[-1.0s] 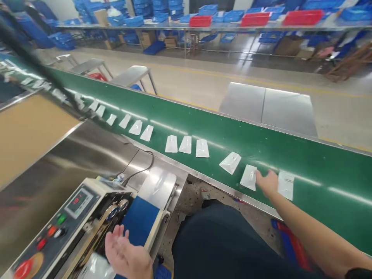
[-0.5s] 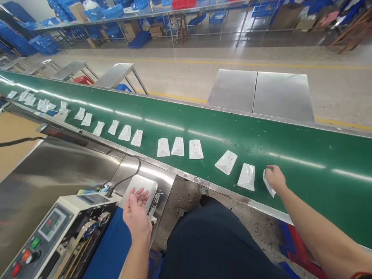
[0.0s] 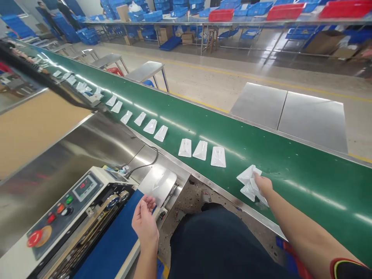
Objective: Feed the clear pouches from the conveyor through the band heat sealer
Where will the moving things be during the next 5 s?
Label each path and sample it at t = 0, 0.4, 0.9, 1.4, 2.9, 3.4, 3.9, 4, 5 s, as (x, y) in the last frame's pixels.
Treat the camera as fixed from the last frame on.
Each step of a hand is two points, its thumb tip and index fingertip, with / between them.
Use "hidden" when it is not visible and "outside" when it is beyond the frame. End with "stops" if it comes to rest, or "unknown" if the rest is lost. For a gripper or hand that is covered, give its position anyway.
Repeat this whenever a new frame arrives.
clear plastic pouch: (246, 175) (193, 170) (145, 194) (138, 202) outside outside hidden hidden hidden
clear plastic pouch: (250, 190) (220, 195) (153, 207) (139, 213) (102, 229) outside outside outside hidden
clear plastic pouch: (262, 197) (219, 197) (158, 197) (151, 197) (154, 193) (141, 213) (124, 223) (132, 218) (107, 241)
left hand: (143, 199)/(146, 196) (154, 202)/(153, 197) (140, 193)/(143, 196) (132, 200)/(137, 200) (133, 200)/(141, 201) (122, 238)/(118, 235) (121, 220)/(133, 208) (128, 215)/(139, 207) (95, 260)/(87, 262)
right hand: (254, 174)/(253, 177) (200, 170)/(202, 173) (148, 187)/(156, 188) (139, 193)/(149, 189) (139, 189)/(148, 186) (126, 192)/(138, 195) (129, 211)/(135, 210) (136, 209)/(142, 208) (158, 191)/(161, 195)

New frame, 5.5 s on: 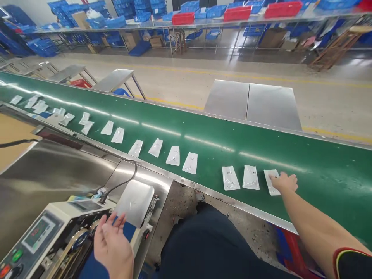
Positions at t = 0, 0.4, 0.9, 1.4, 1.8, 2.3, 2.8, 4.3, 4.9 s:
clear plastic pouch: (231, 178) (231, 178) (234, 181) (123, 235) (109, 240) (95, 263) outside outside hidden
clear plastic pouch: (251, 177) (251, 177) (245, 189) (159, 232) (145, 222) (130, 233) (104, 245) outside outside
clear plastic pouch: (272, 181) (264, 188) (253, 198) outside (104, 257) (97, 258) outside (84, 274) (97, 253)
left hand: (108, 223)/(107, 217) (127, 207)/(130, 203) (123, 231)/(127, 226) (131, 226)/(139, 214) (114, 231)/(125, 233) (90, 268)/(96, 263) (99, 250)/(111, 233) (101, 250)/(117, 244) (96, 245)/(113, 240)

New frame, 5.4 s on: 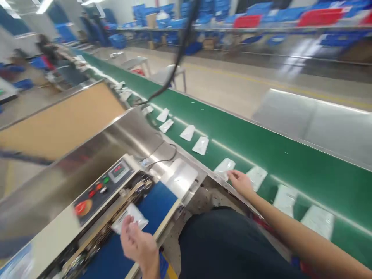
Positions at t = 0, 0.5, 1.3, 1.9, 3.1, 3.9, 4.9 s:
clear plastic pouch: (256, 177) (256, 177) (256, 171) (165, 187) (95, 269) (95, 269) hidden
clear plastic pouch: (285, 200) (285, 200) (263, 189) (187, 187) (167, 193) (143, 216) (143, 216)
clear plastic pouch: (318, 222) (300, 210) (276, 193) hidden (182, 195) (170, 200) (160, 191)
left hand: (133, 220)/(128, 216) (186, 170)/(185, 168) (180, 192)/(180, 190) unknown

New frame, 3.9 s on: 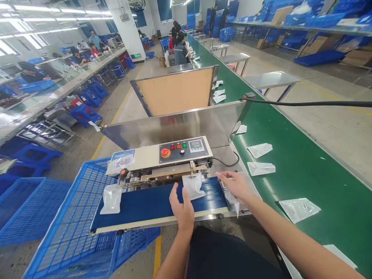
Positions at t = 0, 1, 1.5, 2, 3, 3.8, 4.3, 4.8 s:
clear plastic pouch: (230, 196) (214, 180) (183, 182) hidden hidden hidden hidden hidden
clear plastic pouch: (299, 208) (299, 208) (299, 208) (299, 208) (271, 198) (221, 186) (198, 187) (175, 189)
clear plastic pouch: (340, 257) (340, 257) (340, 257) (340, 257) (289, 226) (241, 207) (223, 195) (216, 189)
clear plastic pouch: (322, 238) (322, 238) (322, 238) (319, 239) (311, 242) (255, 215) (234, 199) (239, 196)
left hand: (188, 186)/(185, 183) (206, 172)/(207, 179) (170, 183)/(169, 180) (238, 170)/(235, 169) (243, 201)/(235, 191) (214, 179)/(214, 190) unknown
right hand: (214, 172)/(217, 178) (217, 172)/(220, 177) (260, 200)/(254, 204) unknown

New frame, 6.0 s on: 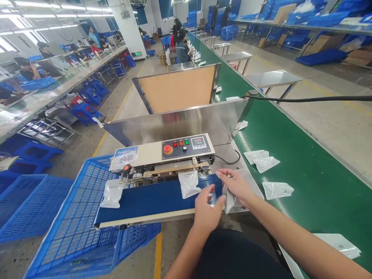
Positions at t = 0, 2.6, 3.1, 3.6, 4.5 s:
clear plastic pouch: (277, 189) (277, 189) (302, 197) (231, 188) (187, 183)
clear plastic pouch: (337, 245) hidden (304, 225) (253, 213) (227, 188)
clear plastic pouch: hidden hidden hidden (256, 215) (239, 201)
left hand: (216, 194)/(210, 184) (215, 183)/(213, 182) (226, 194)/(224, 189) (221, 180)/(224, 190) (225, 192)/(219, 180)

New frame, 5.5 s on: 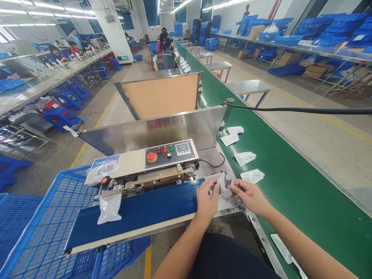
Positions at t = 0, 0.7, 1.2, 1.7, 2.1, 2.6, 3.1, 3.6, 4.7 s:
clear plastic pouch: (221, 184) (201, 186) (126, 201) (126, 201) (126, 201) (126, 201) hidden hidden hidden
clear plastic pouch: (237, 195) (233, 198) (214, 202) (216, 193) (201, 182) (181, 189) (181, 189) hidden hidden
bunch of clear pouches: (280, 202) (280, 202) (280, 202) (280, 202) (280, 202) (280, 202) (294, 234) (308, 265) (218, 191)
left hand: (218, 185)/(219, 179) (194, 180)/(197, 181) (198, 193)/(193, 185) (205, 185)/(206, 197) (194, 174)/(196, 181) (155, 198)/(153, 195) (200, 180)/(199, 178) (209, 186)/(207, 184) (202, 180)/(204, 188)
right hand: (230, 185)/(231, 191) (206, 177)/(213, 180) (203, 176)/(204, 179) (217, 184)/(217, 189) (204, 174)/(207, 179) (255, 207)/(253, 210) unknown

